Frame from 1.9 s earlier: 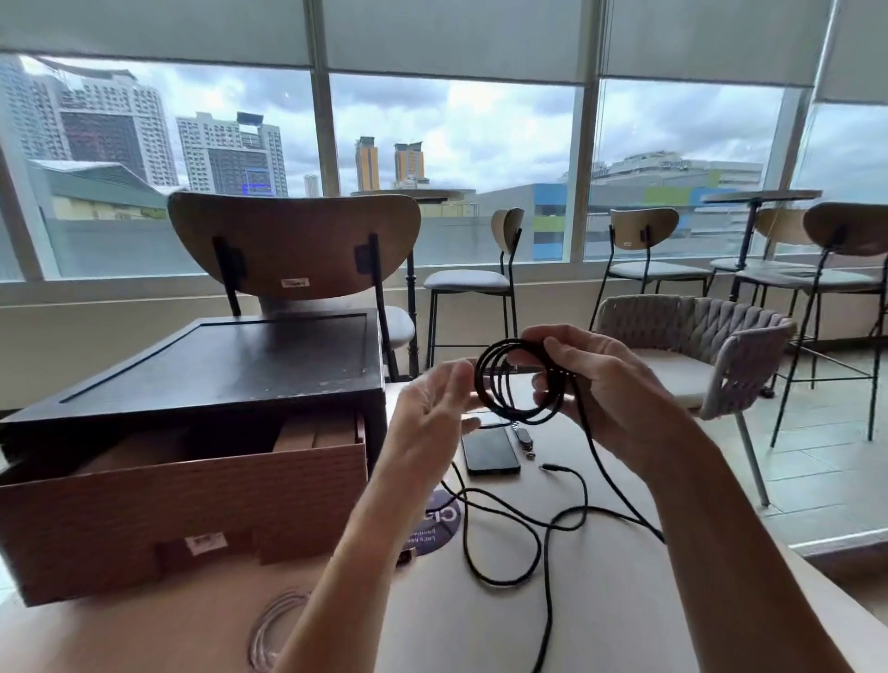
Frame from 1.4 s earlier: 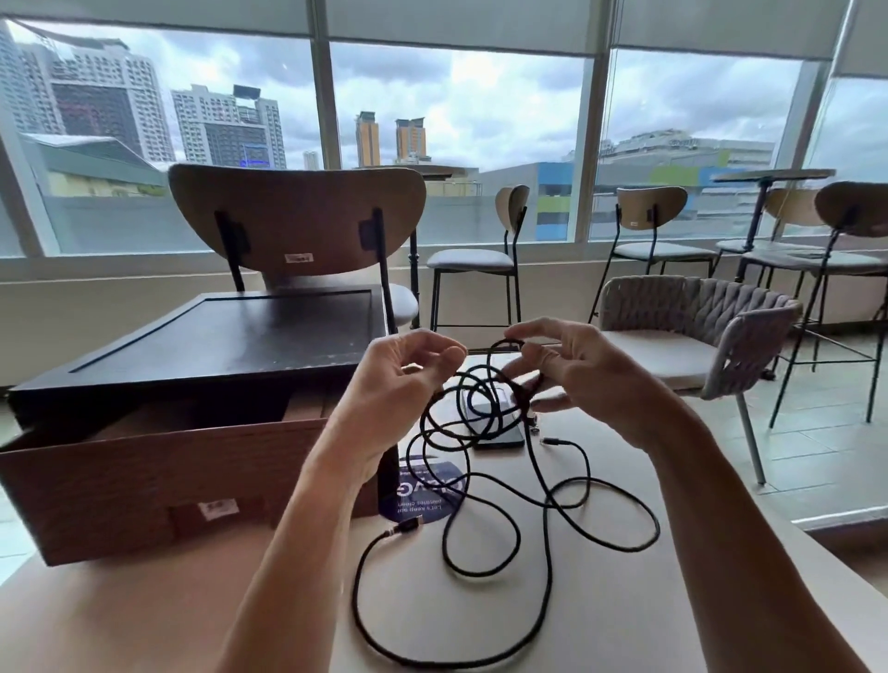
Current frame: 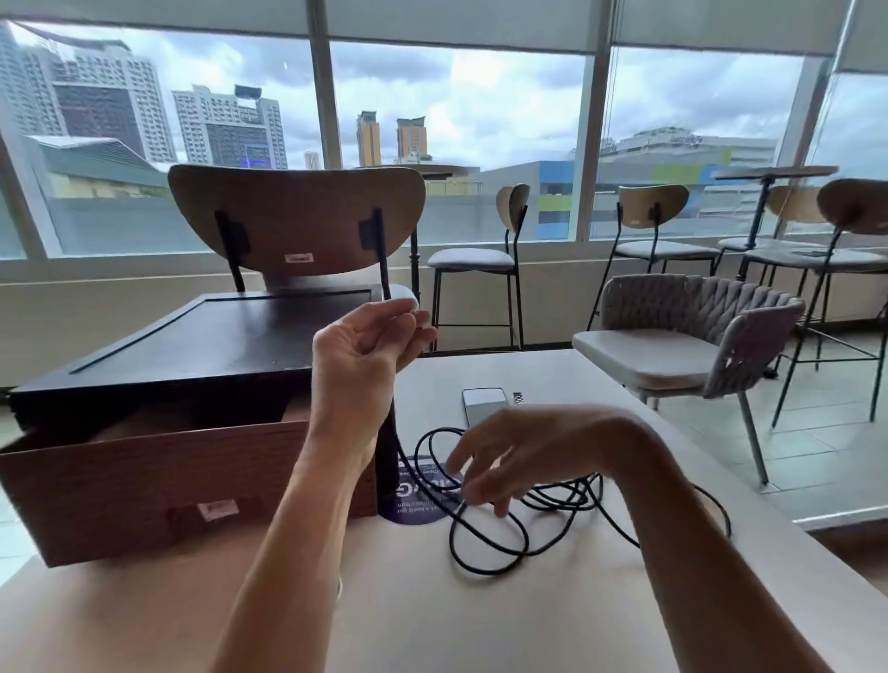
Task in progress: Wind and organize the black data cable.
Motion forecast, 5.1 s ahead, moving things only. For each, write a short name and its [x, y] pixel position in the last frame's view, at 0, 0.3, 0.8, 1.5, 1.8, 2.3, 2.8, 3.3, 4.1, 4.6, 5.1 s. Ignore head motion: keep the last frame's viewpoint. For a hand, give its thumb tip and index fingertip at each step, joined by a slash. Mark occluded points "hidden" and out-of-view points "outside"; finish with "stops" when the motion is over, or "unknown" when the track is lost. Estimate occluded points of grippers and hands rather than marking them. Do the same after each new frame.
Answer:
black data cable: [516, 520] [487, 529] [506, 478] [509, 494] [490, 490] [498, 500] [488, 497] [493, 488] [521, 497] [501, 501] [502, 493]
left hand: [409, 323]/[414, 305] [395, 312]/[402, 289] [467, 326]/[471, 319] [421, 334]/[448, 339] [389, 296]/[408, 314] [478, 391]/[494, 403] [437, 281]/[433, 329] [428, 325]/[429, 360] [441, 451]/[434, 449] [478, 331]/[468, 284] [460, 418]/[473, 430]
right hand: [465, 496]/[449, 478] [445, 498]/[441, 512] [476, 348]/[467, 353] [525, 316]/[502, 329] [514, 294]/[501, 318] [577, 292]/[566, 268] [480, 358]/[457, 371] [536, 288]/[525, 285] [638, 270]/[631, 258] [534, 282]/[509, 272] [607, 260]/[580, 236]

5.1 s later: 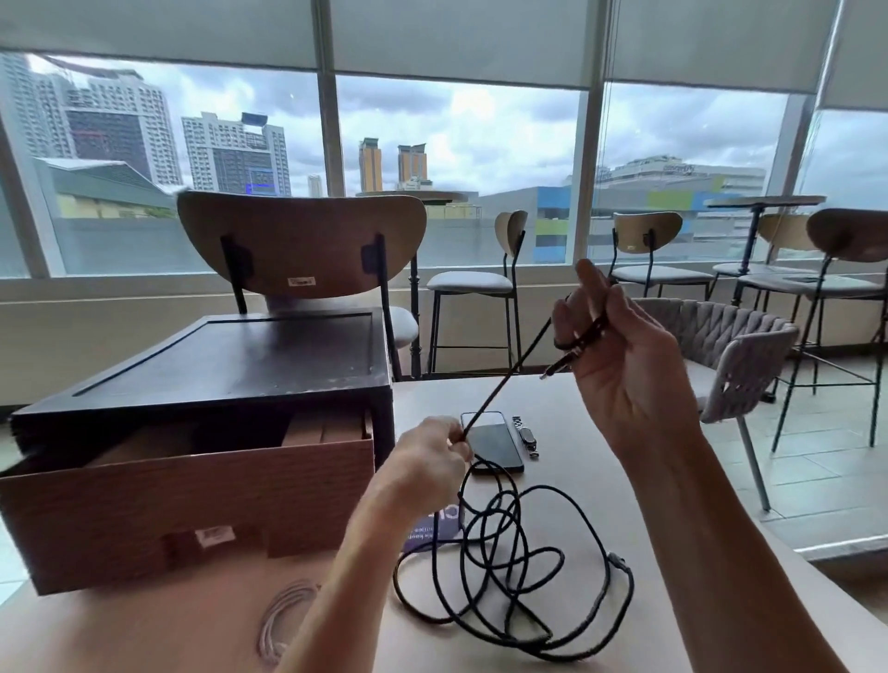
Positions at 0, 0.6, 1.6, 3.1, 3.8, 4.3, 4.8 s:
black data cable: [502, 520] [488, 542] [442, 565] [500, 579] [492, 580] [419, 559] [433, 572]
left hand: [460, 443]/[473, 455] [460, 420]/[475, 431] [421, 371]/[427, 386] [521, 441]/[508, 390] [530, 427]/[550, 430] [472, 372]/[485, 409] [428, 337]/[420, 367]
right hand: [604, 290]/[577, 268] [593, 321]/[589, 292] [527, 365]/[514, 401] [514, 323]/[482, 307] [551, 296]/[521, 281] [523, 344]/[514, 342] [500, 397]/[463, 428]

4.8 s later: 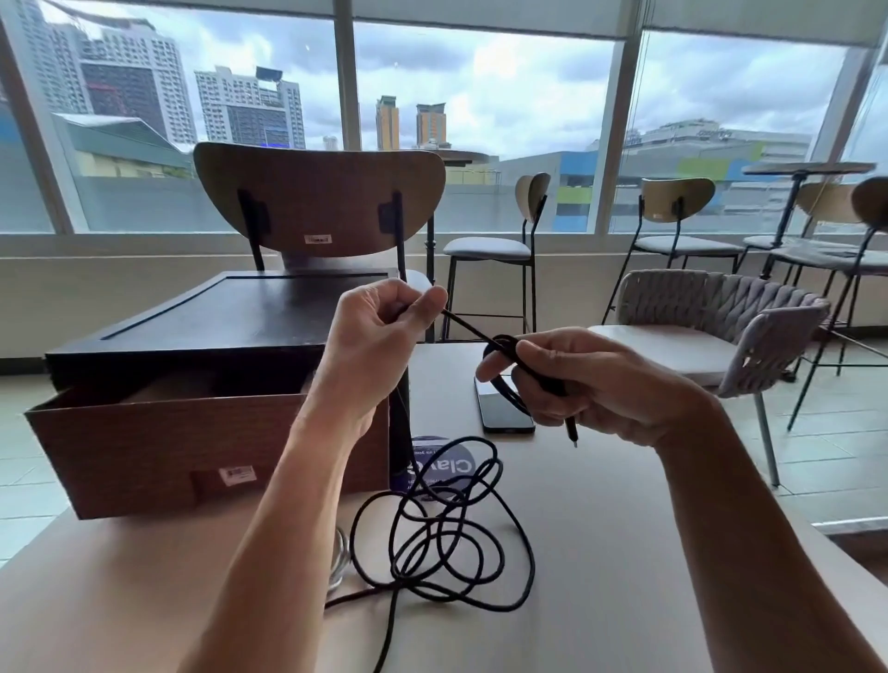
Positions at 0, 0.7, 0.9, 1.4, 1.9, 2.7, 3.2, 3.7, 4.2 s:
black data cable: [444, 513] [449, 518] [473, 510] [485, 499] [430, 442] [468, 411] [471, 386] [453, 449] [424, 453]
left hand: [446, 288]/[437, 318] [496, 348]/[520, 326] [514, 400]/[548, 392] [496, 422]/[515, 431] [447, 335]/[464, 334] [470, 344]/[470, 364] [471, 311]/[476, 310] [493, 361]/[491, 377] [508, 324]/[496, 348]
right hand: [517, 350]/[478, 380] [580, 268]/[527, 260] [593, 268]/[553, 249] [586, 263]/[570, 231] [514, 340]/[500, 351] [539, 293]/[525, 312] [573, 280]/[567, 287] [632, 247]/[628, 249] [640, 277]/[644, 274]

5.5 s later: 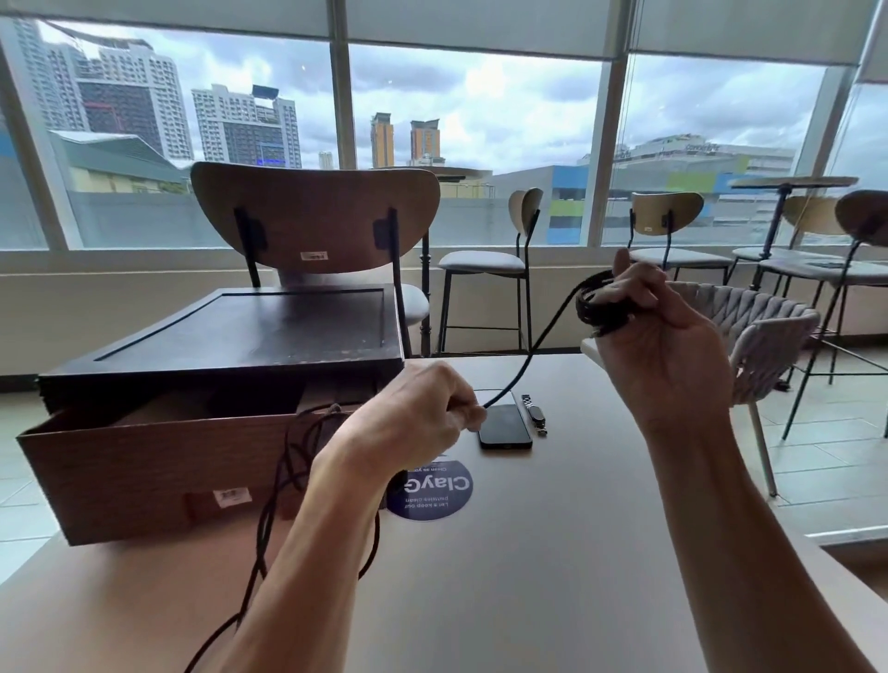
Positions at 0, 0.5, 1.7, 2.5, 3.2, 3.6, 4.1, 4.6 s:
black data cable: [502, 393] [454, 479] [443, 354] [517, 363] [463, 324] [469, 385] [400, 322] [479, 361]
left hand: [486, 408]/[481, 427] [534, 395]/[526, 416] [427, 321]/[439, 331] [493, 388]/[501, 364] [382, 311]/[409, 330] [406, 339]/[420, 362] [229, 324]/[256, 339] [360, 353]/[356, 348]
right hand: [625, 282]/[614, 258] [586, 302]/[567, 303] [507, 385]/[491, 425] [580, 284]/[551, 304] [553, 306]/[536, 334] [506, 340]/[513, 363] [548, 332]/[538, 357] [608, 285]/[584, 309]

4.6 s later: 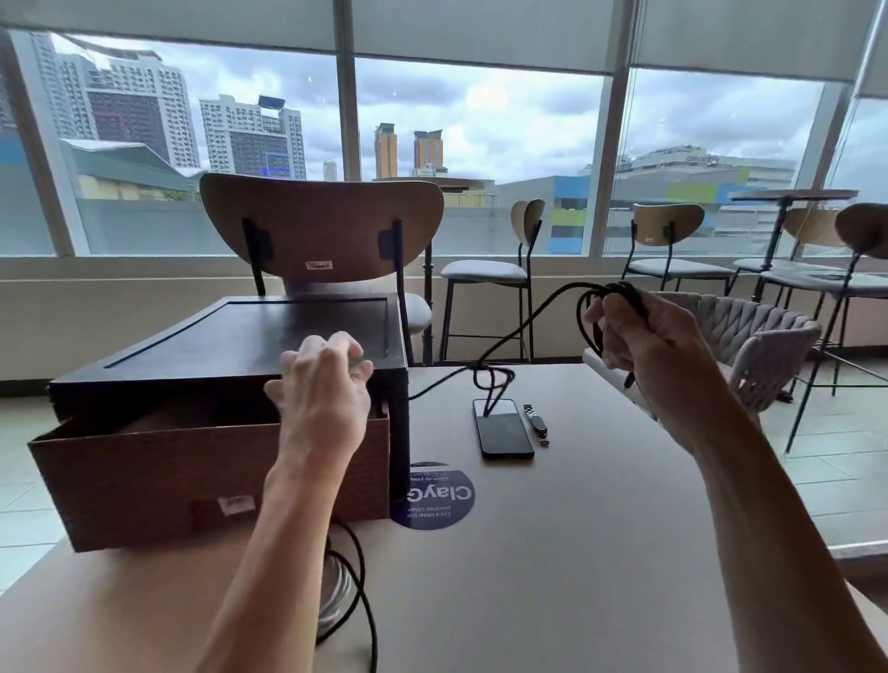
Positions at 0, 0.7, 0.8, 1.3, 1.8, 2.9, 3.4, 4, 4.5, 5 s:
black data cable: [483, 372] [487, 339] [479, 342] [453, 369] [473, 376] [410, 337] [401, 336] [395, 346] [409, 339] [402, 344]
left hand: [365, 363]/[361, 357] [420, 352]/[438, 363] [400, 359]/[419, 375] [380, 366]/[395, 370] [438, 360]/[439, 366] [317, 354]/[332, 380] [361, 335]/[362, 370] [367, 359]/[375, 350] [336, 365]/[345, 357] [280, 353]/[304, 355]
right hand: [610, 299]/[586, 322] [707, 297]/[686, 300] [701, 306]/[679, 307] [600, 317]/[581, 320] [542, 318]/[526, 338] [714, 360]/[733, 340] [641, 323]/[631, 324] [610, 292]/[561, 322] [688, 325]/[687, 330] [723, 342]/[728, 345]

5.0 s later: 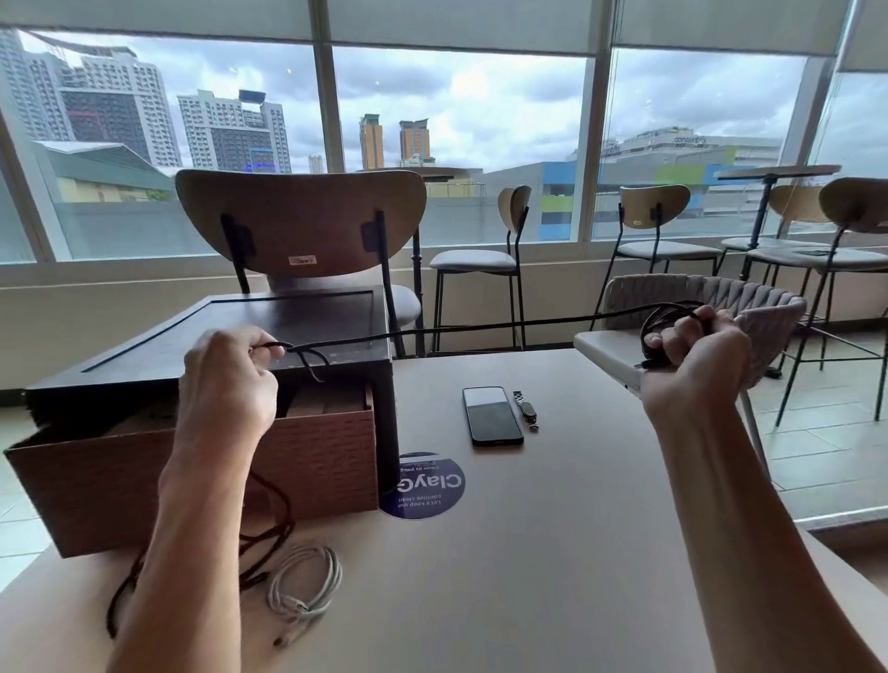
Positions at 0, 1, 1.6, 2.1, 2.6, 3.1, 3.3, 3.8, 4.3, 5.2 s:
black data cable: [382, 336] [435, 347] [459, 344] [500, 380] [460, 352] [476, 344] [468, 385] [479, 337] [460, 305] [408, 301]
left hand: [259, 349]/[284, 351] [415, 329]/[407, 300] [443, 357]/[457, 362] [510, 389]/[499, 406] [432, 301]/[420, 324] [452, 307]/[447, 326] [472, 340]/[469, 349] [429, 329]/[437, 345] [350, 284]/[351, 281] [383, 302]/[387, 286]
right hand: [702, 320]/[706, 322] [532, 305]/[507, 331] [506, 302]/[487, 309] [601, 285]/[573, 290] [487, 332]/[468, 364] [525, 293]/[497, 310] [566, 270]/[546, 278] [623, 278]/[620, 292] [579, 286]/[565, 304] [616, 296]/[604, 307]

